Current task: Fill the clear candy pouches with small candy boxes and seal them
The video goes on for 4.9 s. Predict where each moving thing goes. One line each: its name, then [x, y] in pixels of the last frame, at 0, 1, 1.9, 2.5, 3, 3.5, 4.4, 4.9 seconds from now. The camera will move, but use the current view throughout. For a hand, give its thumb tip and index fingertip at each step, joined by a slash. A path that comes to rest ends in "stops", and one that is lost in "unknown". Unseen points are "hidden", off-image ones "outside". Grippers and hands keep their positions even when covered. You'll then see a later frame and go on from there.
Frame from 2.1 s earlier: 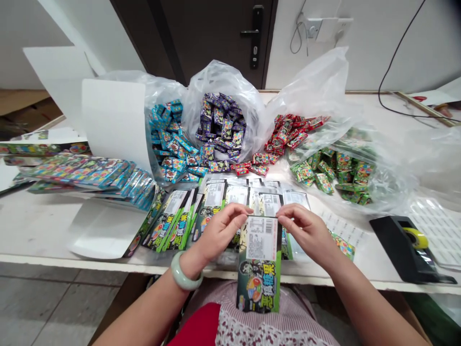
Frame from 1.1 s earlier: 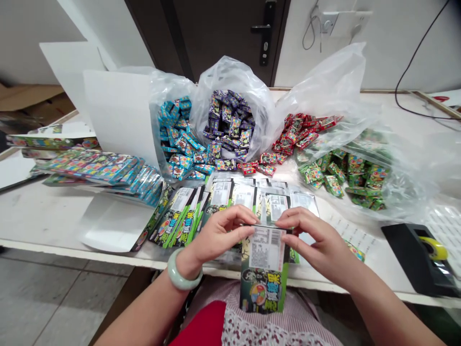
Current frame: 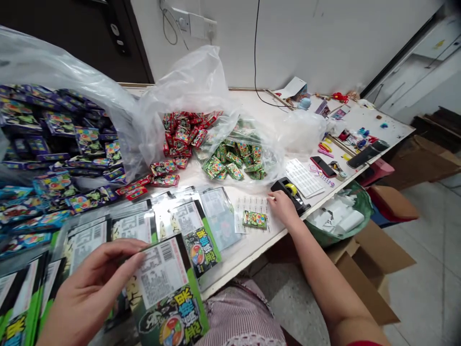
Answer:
black and green printed candy pouch: [164, 296] [148, 331] [166, 315] [110, 258] [131, 256] [134, 252] [124, 263] [127, 265]
small green candy box: hidden hidden hidden [233, 171] [197, 208] [194, 211] [174, 242] [172, 238]
left hand: [140, 249]/[140, 255] [146, 265]/[146, 268] [163, 262]/[158, 253] [46, 274]/[30, 273] [134, 279]/[131, 233] [131, 274]/[131, 227] [125, 290]/[119, 235] [126, 295]/[124, 239]
right hand: [270, 198]/[267, 197] [152, 252]/[157, 256] [154, 260]/[162, 260] [232, 176]/[236, 169] [204, 201]/[197, 192] [191, 220]/[197, 198] [193, 252]/[154, 246] [187, 248]/[152, 228]

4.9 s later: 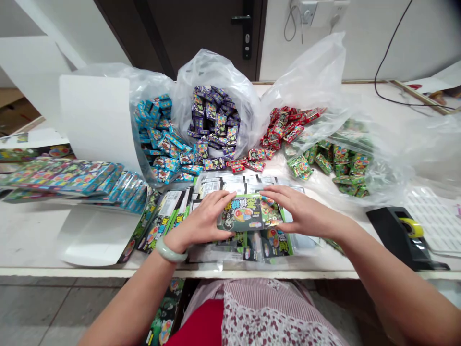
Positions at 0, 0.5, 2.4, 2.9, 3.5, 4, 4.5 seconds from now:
black and green printed candy pouch: [236, 212] [233, 209] hidden [203, 200] [196, 211] [206, 222] [232, 209]
small red candy box: hidden hidden [277, 119] [290, 128] [273, 196] [273, 209] [281, 208]
right hand: [277, 223]/[260, 195] [274, 214]/[263, 190] [280, 129]/[284, 120] [287, 131]/[289, 127] [269, 186]/[272, 182] [276, 221]/[268, 193] [276, 226]/[271, 192]

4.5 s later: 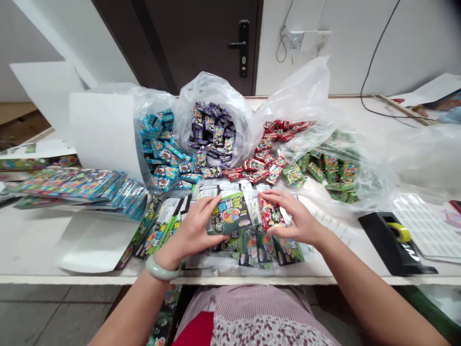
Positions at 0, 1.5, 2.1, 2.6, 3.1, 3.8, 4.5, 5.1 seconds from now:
black and green printed candy pouch: [226, 214] [224, 216] [223, 216] [223, 220] [224, 218] [197, 208] [180, 208] [200, 217]
small red candy box: [271, 212] [254, 209] [252, 212] [252, 217] [248, 214] hidden hidden hidden
small purple candy box: hidden hidden hidden hidden hidden [219, 146] [218, 150] [224, 206]
left hand: [225, 235]/[222, 196] [223, 239]/[222, 199] [222, 240]/[221, 198] [219, 239]/[219, 198] [222, 240]/[219, 199] [200, 229]/[185, 191] [185, 225]/[166, 193] [199, 234]/[189, 197]
right hand: [266, 229]/[261, 197] [251, 232]/[241, 196] [249, 240]/[238, 199] [248, 239]/[238, 202] [244, 245]/[240, 195] [225, 165]/[224, 164] [217, 146]/[221, 141] [219, 199]/[221, 191]

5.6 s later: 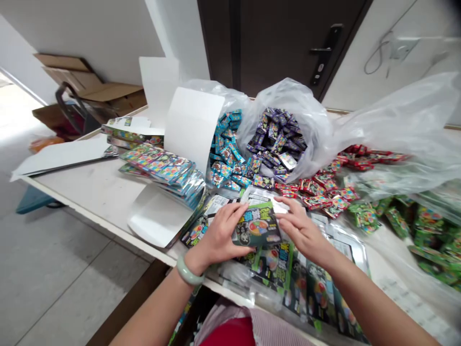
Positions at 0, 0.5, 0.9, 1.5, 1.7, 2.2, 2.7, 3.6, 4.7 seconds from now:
black and green printed candy pouch: [256, 225] [231, 231] [225, 226] [251, 223] [260, 226] [275, 233] [280, 236] [305, 317] [317, 318]
small blue candy box: hidden hidden [253, 175] [314, 232] [305, 237] [331, 228] [315, 241] [297, 255] [322, 266]
left hand: [253, 247]/[250, 203] [230, 257]/[225, 208] [226, 248]/[219, 205] [249, 243]/[250, 203] [255, 247]/[259, 206] [266, 254]/[275, 212] [273, 258]/[280, 215] [299, 295]/[288, 249] [305, 256]/[305, 242]
right hand: [278, 220]/[271, 225] [236, 184]/[237, 182] [252, 170]/[252, 173] [315, 225]/[307, 215] [310, 225]/[310, 209] [329, 248]/[333, 215] [311, 273]/[312, 221] [307, 274]/[306, 264] [341, 272]/[338, 264]

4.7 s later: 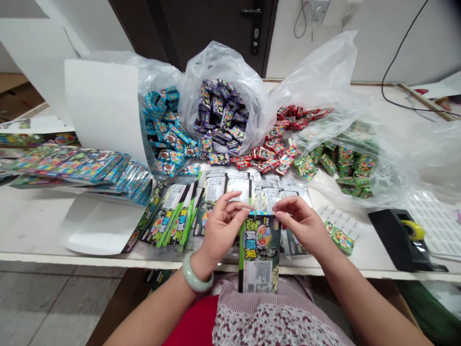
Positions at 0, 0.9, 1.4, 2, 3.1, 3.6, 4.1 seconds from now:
black and green printed candy pouch: [260, 253] [257, 254] [264, 252] [265, 244] [263, 246] [259, 253] [64, 166]
left hand: [247, 210]/[247, 199] [252, 212]/[251, 220] [255, 221]/[259, 221] [253, 210]/[254, 207] [268, 213]/[261, 211] [240, 254]/[245, 235] [41, 177]/[60, 157]
right hand: [277, 212]/[275, 208] [268, 213]/[274, 221] [277, 225]/[274, 221] [360, 218]/[357, 220] [266, 207]/[270, 209] [267, 212]/[263, 215] [227, 208]/[228, 209]

